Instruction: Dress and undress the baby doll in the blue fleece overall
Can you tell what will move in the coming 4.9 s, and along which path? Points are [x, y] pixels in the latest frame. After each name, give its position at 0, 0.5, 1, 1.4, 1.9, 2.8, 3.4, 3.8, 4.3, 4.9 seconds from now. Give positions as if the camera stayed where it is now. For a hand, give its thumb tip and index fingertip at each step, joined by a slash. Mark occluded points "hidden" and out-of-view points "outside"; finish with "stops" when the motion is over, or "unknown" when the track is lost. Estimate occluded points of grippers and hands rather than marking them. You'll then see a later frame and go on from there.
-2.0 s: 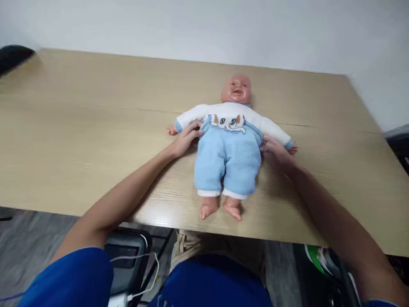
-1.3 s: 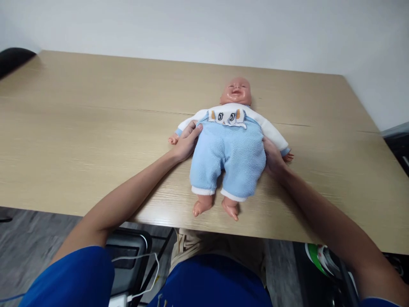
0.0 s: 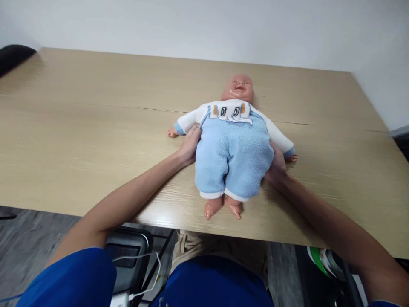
baby doll in white top: [234, 130] [234, 132] [234, 134] [233, 137] [234, 137] [234, 137] [231, 137] [229, 139] stops
blue fleece overall: [232, 149] [234, 152] [233, 156] [233, 160] [232, 157] [232, 155] [229, 155] [228, 159] [225, 158] [225, 159]
left hand: [204, 122]/[199, 132] [206, 121]/[202, 132] [204, 126]/[201, 133] [211, 129]/[206, 133] [212, 129]/[207, 133] [209, 123]/[206, 127] [205, 120]/[201, 124] [200, 119]/[196, 120] [196, 119]/[194, 120] [185, 122]/[184, 122]

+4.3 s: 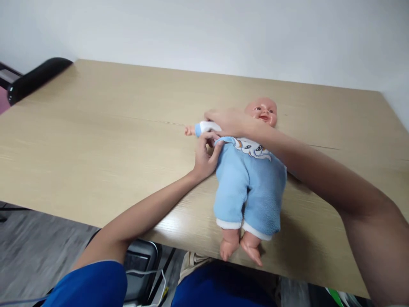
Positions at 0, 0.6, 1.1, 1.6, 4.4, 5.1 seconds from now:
left hand: [222, 141]/[218, 140] [212, 144]/[209, 142] [214, 140]/[212, 140] [213, 136]/[213, 139] unknown
right hand: [208, 135]/[210, 129] [227, 130]/[224, 127] [227, 162]/[228, 142] [232, 143]/[239, 149] [242, 132]/[245, 129] [242, 131]/[244, 129]

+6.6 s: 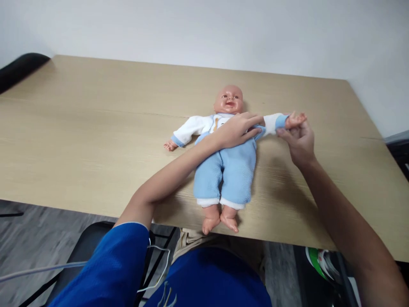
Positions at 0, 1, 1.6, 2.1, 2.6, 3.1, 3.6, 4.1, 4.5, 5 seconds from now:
left hand: [261, 129]/[262, 130] [250, 124]/[246, 125] [240, 119]/[246, 115] [239, 121]/[247, 118] [241, 120]/[244, 117] [249, 138]/[247, 134] [248, 136]/[246, 132] [257, 144]/[264, 127] [255, 139]/[262, 128] [257, 116]/[251, 109]
right hand: [274, 132]/[283, 118] [265, 122]/[258, 136] unknown

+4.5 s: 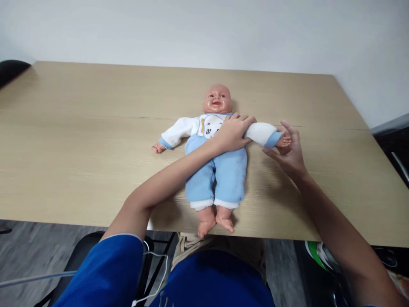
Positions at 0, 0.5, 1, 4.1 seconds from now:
baby doll in white top: [217, 143] [214, 143] [198, 132] [195, 129]
blue fleece overall: [217, 166] [215, 168] [199, 157] [189, 148]
left hand: [248, 137]/[254, 126] [248, 114]/[242, 107] [174, 82]/[201, 88] [179, 72]/[198, 82]
right hand: [260, 152]/[275, 124] [239, 145]/[235, 143] [213, 131]/[208, 137] [248, 168]/[261, 175]

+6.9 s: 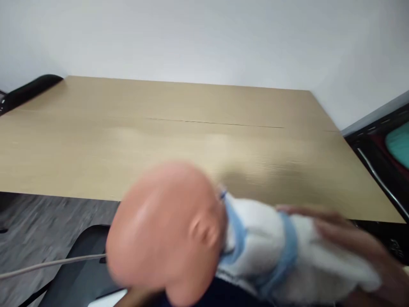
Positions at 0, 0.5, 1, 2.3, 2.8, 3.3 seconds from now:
blue fleece overall: hidden [226, 238] [232, 239] [239, 249] [241, 247] [242, 247]

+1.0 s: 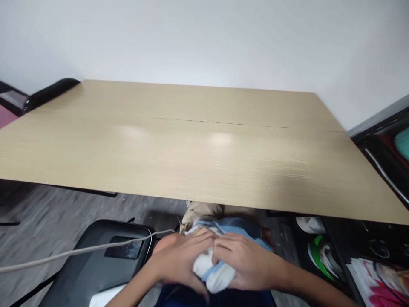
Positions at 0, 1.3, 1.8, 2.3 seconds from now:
blue fleece overall: [235, 235] [242, 247] [244, 246] [245, 246]
left hand: [206, 306]/[220, 254] [197, 228]/[188, 235] [198, 246]/[193, 244] unknown
right hand: [211, 286]/[212, 267] [200, 225]/[201, 222] [220, 209]/[228, 212] [248, 224]/[252, 227]

